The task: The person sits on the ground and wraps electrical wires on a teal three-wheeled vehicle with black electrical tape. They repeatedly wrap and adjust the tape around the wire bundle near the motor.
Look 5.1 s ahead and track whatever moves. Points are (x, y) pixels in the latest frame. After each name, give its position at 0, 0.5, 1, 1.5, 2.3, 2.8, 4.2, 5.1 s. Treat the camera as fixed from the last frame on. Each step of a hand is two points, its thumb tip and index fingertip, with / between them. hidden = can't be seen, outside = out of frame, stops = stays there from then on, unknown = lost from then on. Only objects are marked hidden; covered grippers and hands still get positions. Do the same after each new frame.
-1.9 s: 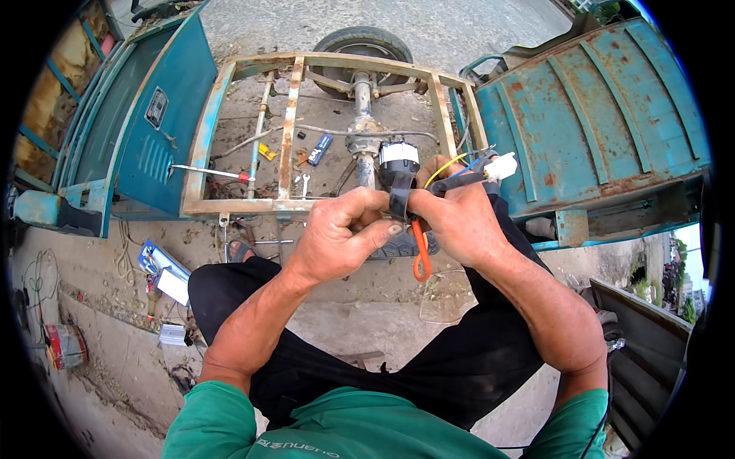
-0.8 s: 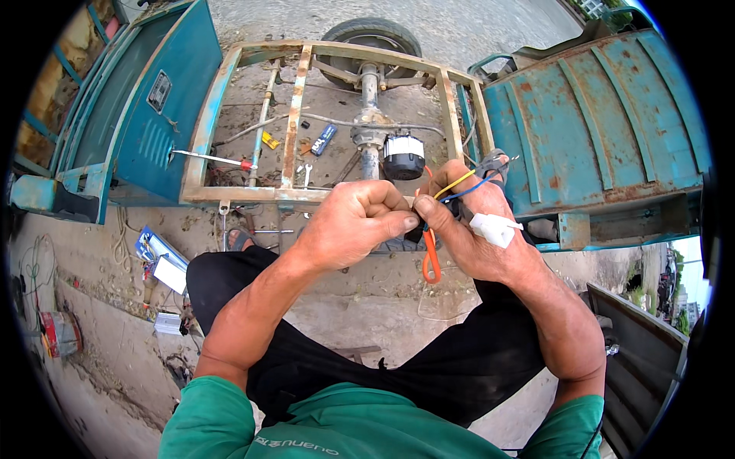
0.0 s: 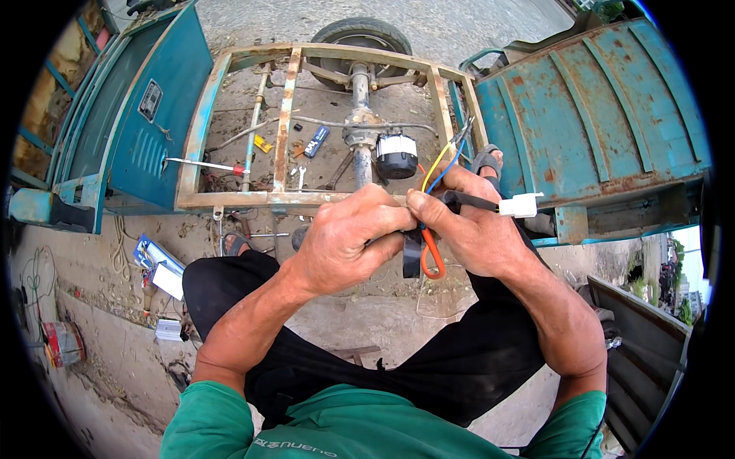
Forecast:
black electrical tape roll: (412, 254) (402, 254) (406, 260) (405, 245) (407, 222) (428, 218) (430, 230) (404, 270)
multicolored wire bundle with white connector: (438, 201) (447, 214) (452, 220) (460, 215) (470, 245) (464, 226) (439, 228) (426, 220)
left hand: (389, 233)/(410, 219) (380, 237)/(398, 226) (386, 239)/(402, 231) (404, 235)/(406, 220) (410, 221)/(413, 231) (404, 228)/(407, 234) (396, 255)/(399, 240) (395, 250)/(396, 246)
right hand: (413, 197)/(424, 201) (414, 202)/(420, 227) (422, 207)/(420, 242) (431, 205)/(429, 225) (430, 222)/(415, 200) (435, 207)/(428, 211) (435, 244)/(424, 248) (406, 239)/(422, 250)

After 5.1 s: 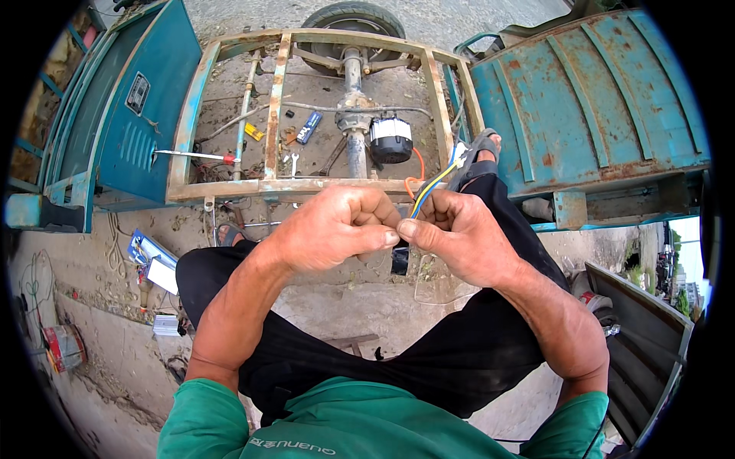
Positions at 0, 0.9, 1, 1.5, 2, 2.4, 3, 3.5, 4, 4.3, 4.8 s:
black electrical tape roll: (401, 257) (390, 236) (383, 212) (398, 214) (405, 238) (402, 255) (398, 201) (393, 206) (382, 211) (382, 186) (370, 192)
multicolored wire bundle with white connector: (423, 204) (431, 199) (433, 196) (436, 194) (437, 193) (435, 198) (440, 198) (440, 195) (441, 184) (442, 184) (424, 197)
left hand: (391, 237)/(391, 232) (387, 217)/(393, 203) (383, 203)/(384, 192) (383, 207)/(381, 170) (381, 231)/(403, 216) (391, 239)/(403, 226) (362, 192)/(367, 188) (390, 239)/(386, 214) (333, 221)/(378, 205) (353, 263)/(390, 175) (384, 219)/(374, 195)
right hand: (402, 224)/(420, 236) (413, 203)/(418, 229) (413, 205)/(417, 225) (411, 209)/(427, 217) (410, 200)/(416, 227) (415, 192)/(415, 236) (415, 199)/(415, 219) (417, 202)/(420, 213) (421, 199)/(423, 196) (414, 204)/(421, 200) (395, 227)/(412, 220)

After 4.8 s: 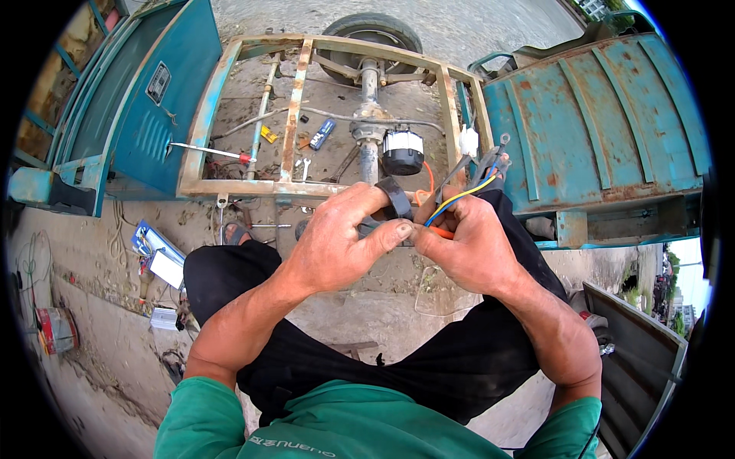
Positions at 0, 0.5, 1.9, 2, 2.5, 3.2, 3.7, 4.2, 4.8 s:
black electrical tape roll: (393, 200) (394, 234) (390, 222) (392, 221) (395, 262) (379, 215) (382, 251) (381, 249) (383, 224)
multicolored wire bundle with white connector: (442, 208) (441, 213) (435, 230) (428, 229) (438, 215) (438, 223) (434, 220) (445, 219) (438, 239)
left hand: (406, 226)/(396, 203) (395, 220)/(389, 248) (386, 226)/(396, 221) (386, 231)/(401, 223) (382, 241)/(414, 224) (391, 209)/(388, 209) (370, 211)/(379, 187) (386, 236)/(397, 219) (395, 226)/(400, 229)
right hand: (414, 234)/(429, 229) (416, 235)/(431, 222) (406, 259)/(416, 235) (406, 255)/(411, 228) (412, 236)/(410, 239) (408, 249)/(422, 236) (406, 243)/(411, 228) (414, 241)/(414, 239) (408, 261)/(410, 236)

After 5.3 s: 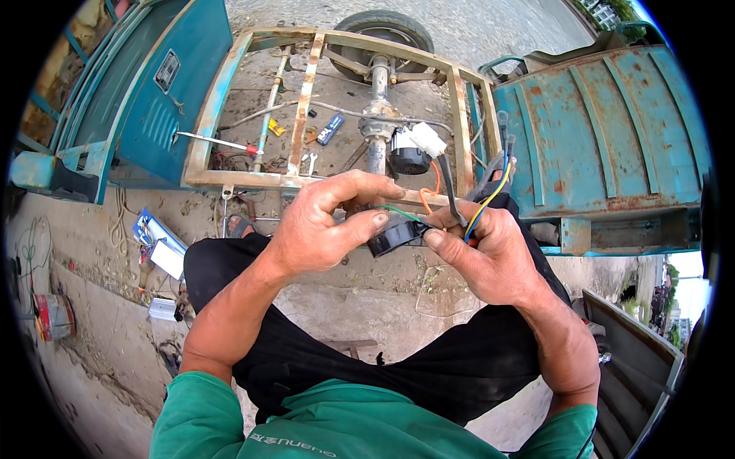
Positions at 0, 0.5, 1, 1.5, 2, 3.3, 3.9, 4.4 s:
black electrical tape roll: (395, 236) (380, 221) (394, 221) (394, 236) (389, 254) (400, 246) (390, 212) (400, 212)
multicolored wire bundle with white connector: (462, 220) (456, 224) (446, 237) (451, 226) (462, 225) (472, 215) (458, 241) (460, 235)
left hand: (377, 221)/(396, 192) (390, 208)/(392, 203) (403, 214)/(407, 211) (382, 204)/(386, 189) (402, 246)/(413, 223) (383, 226)/(416, 204) (393, 205)/(399, 210) (387, 205)/(396, 190)
right hand: (428, 242)/(434, 233) (420, 244)/(424, 233) (414, 254)/(420, 236) (417, 246)/(422, 225) (416, 245)/(419, 240) (435, 228)/(421, 222) (418, 255)/(415, 235) (414, 251)/(413, 225)

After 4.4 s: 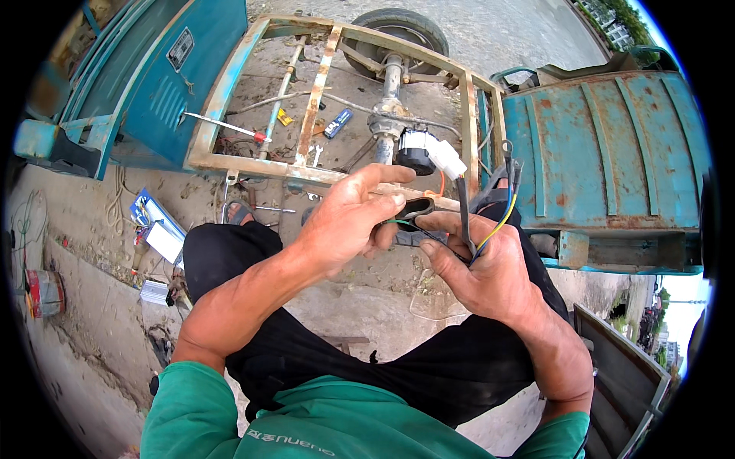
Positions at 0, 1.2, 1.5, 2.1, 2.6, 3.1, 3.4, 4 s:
black electrical tape roll: (413, 211) (400, 220) (401, 205) (404, 227) (402, 246) (393, 197) (397, 201) (414, 219)
multicolored wire bundle with white connector: (472, 239) (487, 222) (478, 238) (481, 219) (480, 223) (467, 235) (458, 228) (478, 218)
left hand: (401, 203)/(410, 189) (407, 207)/(411, 195) (401, 208)/(404, 209) (400, 199)/(406, 177) (405, 221)/(423, 201) (402, 194)/(401, 198) (405, 202)/(407, 206) (395, 211)/(396, 164)
right hand: (426, 251)/(427, 225) (443, 228)/(435, 224) (436, 246)/(436, 228) (449, 228)/(438, 221) (445, 237)/(430, 238) (432, 253)/(429, 233) (418, 248)/(427, 230) (441, 220)/(446, 214)

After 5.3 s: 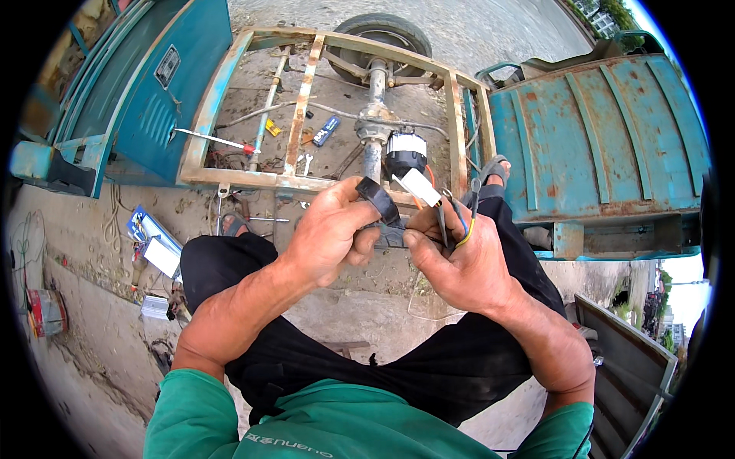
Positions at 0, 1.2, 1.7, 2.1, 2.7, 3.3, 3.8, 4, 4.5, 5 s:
black electrical tape roll: (378, 202) (373, 215) (380, 205) (405, 237) (378, 219) (376, 206) (402, 231) (396, 231) (397, 258) (396, 261)
multicolored wire bundle with white connector: (450, 227) (460, 226) (439, 241) (460, 214) (461, 223) (434, 243) (454, 209) (451, 217) (451, 222) (428, 241)
left hand: (380, 204)/(386, 202) (380, 200)/(382, 194) (380, 215)/(393, 213) (361, 204)/(373, 172) (384, 203)/(388, 193) (378, 218)/(383, 217) (368, 194)/(371, 169) (388, 230)/(394, 206) (382, 235)/(387, 229) (387, 232)/(388, 232)
right hand: (411, 242)/(422, 228) (416, 240)/(422, 234) (408, 250)/(413, 221) (423, 220)/(422, 209) (421, 232)/(418, 218) (410, 249)/(410, 221) (424, 222)/(425, 208) (421, 230)/(421, 215) (419, 247)/(423, 224) (408, 252)/(417, 222)

